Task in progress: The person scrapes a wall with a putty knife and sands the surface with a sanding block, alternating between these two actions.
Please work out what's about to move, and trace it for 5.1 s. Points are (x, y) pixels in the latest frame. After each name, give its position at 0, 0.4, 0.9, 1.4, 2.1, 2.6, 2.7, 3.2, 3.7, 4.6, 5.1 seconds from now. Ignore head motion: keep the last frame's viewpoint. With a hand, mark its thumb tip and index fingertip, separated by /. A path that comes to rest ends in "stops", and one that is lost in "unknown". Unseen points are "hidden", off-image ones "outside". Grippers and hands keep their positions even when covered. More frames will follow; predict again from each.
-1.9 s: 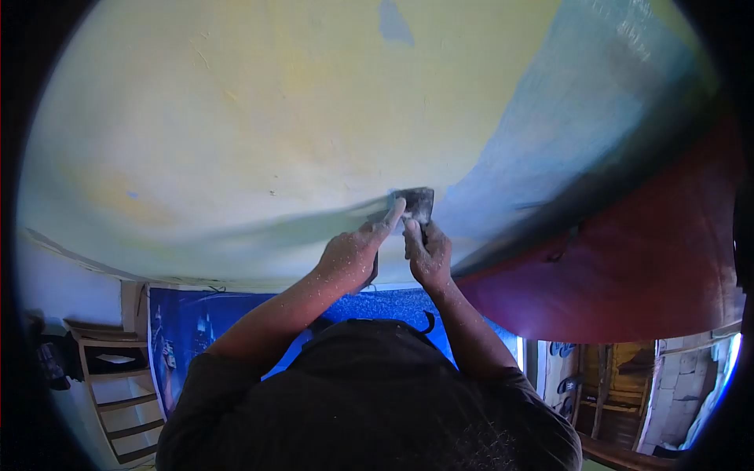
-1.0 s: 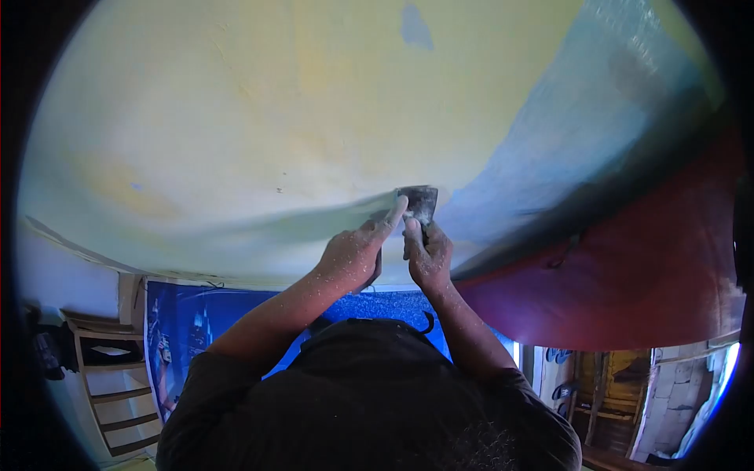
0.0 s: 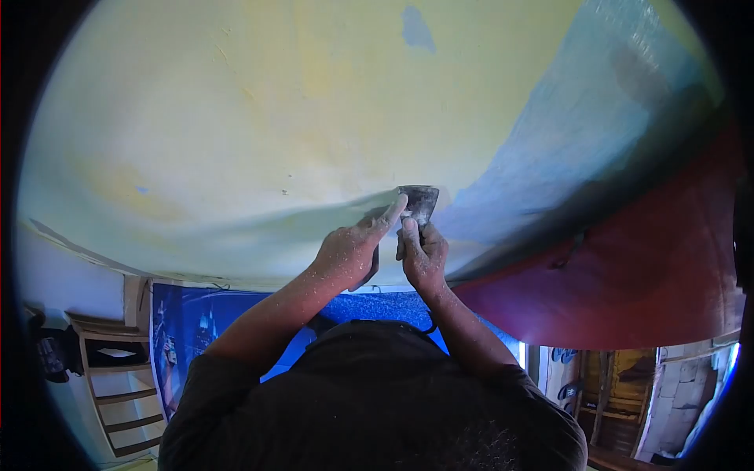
metal putty knife: (421, 205) (422, 206) (421, 205) (422, 206) (422, 207) (423, 202) (422, 204) (421, 201) (424, 209) (447, 260) (448, 256)
folded brown sandpaper: (370, 268) (371, 269) (371, 266) (372, 266) (369, 270) (368, 269) (367, 269) (368, 268) (373, 269) (389, 220) (411, 211)
left hand: (368, 245)/(398, 198) (369, 243)/(398, 198) (370, 242)/(401, 198) (370, 240)/(399, 197) (369, 238)/(402, 197) (370, 239)/(402, 193) (368, 237)/(401, 192) (368, 239)/(399, 190) (373, 246)/(392, 194) (394, 217)/(383, 205) (408, 215)/(411, 198)
right hand: (407, 221)/(399, 232) (410, 222)/(402, 236) (409, 221)/(402, 232) (409, 222)/(403, 235) (411, 222)/(404, 236) (410, 219)/(402, 233) (409, 219)/(402, 233) (408, 218)/(400, 229) (418, 223)/(414, 239) (442, 272)/(437, 281) (442, 269)/(435, 279)

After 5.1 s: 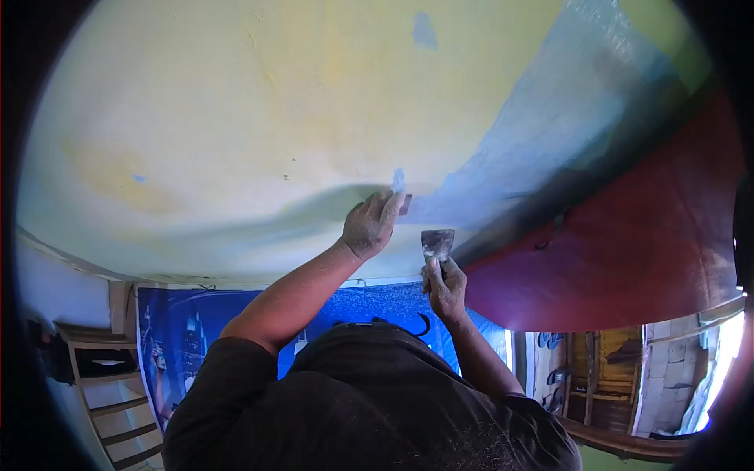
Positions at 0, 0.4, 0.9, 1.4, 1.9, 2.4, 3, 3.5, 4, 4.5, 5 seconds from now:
folded brown sandpaper: (401, 205) (410, 173) (382, 189) (371, 214) (391, 198) (412, 199) (360, 211) (471, 145) (400, 214) (336, 218) (315, 217)
left hand: (398, 208)/(401, 192) (403, 191)/(414, 176) (367, 205)/(389, 187) (354, 225)/(377, 210) (374, 213)/(393, 195) (395, 210)/(422, 195) (338, 220)/(369, 207) (429, 169)/(481, 140) (370, 220)/(411, 213) (341, 244)/(337, 214) (348, 240)/(291, 210)
right hand: (432, 259)/(425, 269) (437, 261)/(430, 273) (439, 259)/(434, 268) (438, 259)/(432, 269) (439, 258)/(433, 267) (439, 259)/(433, 269) (439, 258)/(433, 267) (441, 259)/(437, 261) (445, 259)/(438, 265) (438, 257)/(433, 259) (437, 245)/(434, 248)

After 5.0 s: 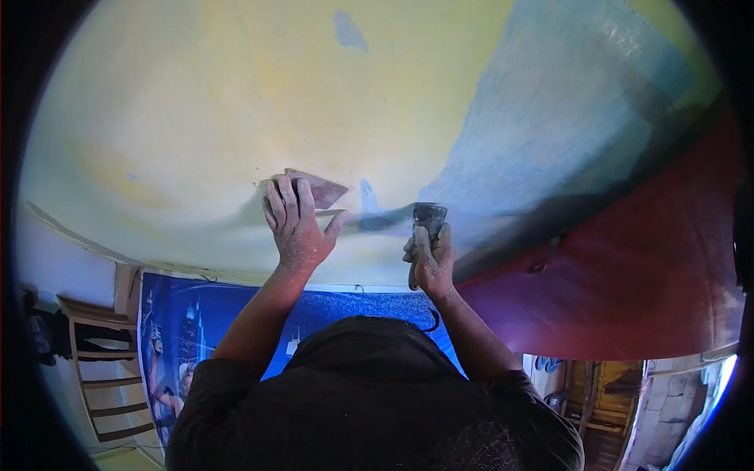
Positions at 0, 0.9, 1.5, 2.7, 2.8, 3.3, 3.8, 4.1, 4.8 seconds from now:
right hand: (421, 226)/(419, 230) (421, 215)/(421, 217) (422, 211)/(420, 212) (424, 207)/(422, 208) (422, 211)/(422, 212) (424, 203)/(422, 204) stops

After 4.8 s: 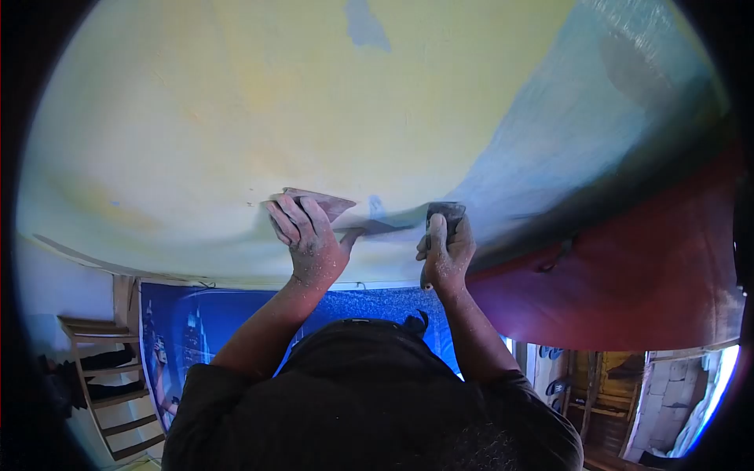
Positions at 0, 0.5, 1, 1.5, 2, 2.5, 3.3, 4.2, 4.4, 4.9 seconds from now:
metal putty knife: (445, 218) (446, 219) (451, 211) (456, 212) (460, 206) (456, 207) (440, 221) stops
folded brown sandpaper: (322, 205) (321, 204) (318, 205) (315, 205) (323, 227) (394, 272) hidden hidden hidden hidden
left hand: (359, 228)/(304, 197) (359, 228)/(302, 196) (340, 223)/(302, 198) (330, 212)/(296, 188) (327, 234)/(310, 228) (394, 271)/(406, 239) (393, 249)/(429, 213) (394, 247)/(431, 211) stops
right hand: (438, 215)/(434, 216) (436, 215)/(434, 215) (442, 209)/(439, 210) (448, 206)/(444, 207) (453, 203)/(447, 203) (449, 203)/(444, 202) (436, 221)/(428, 219) (440, 218)/(433, 219) stops

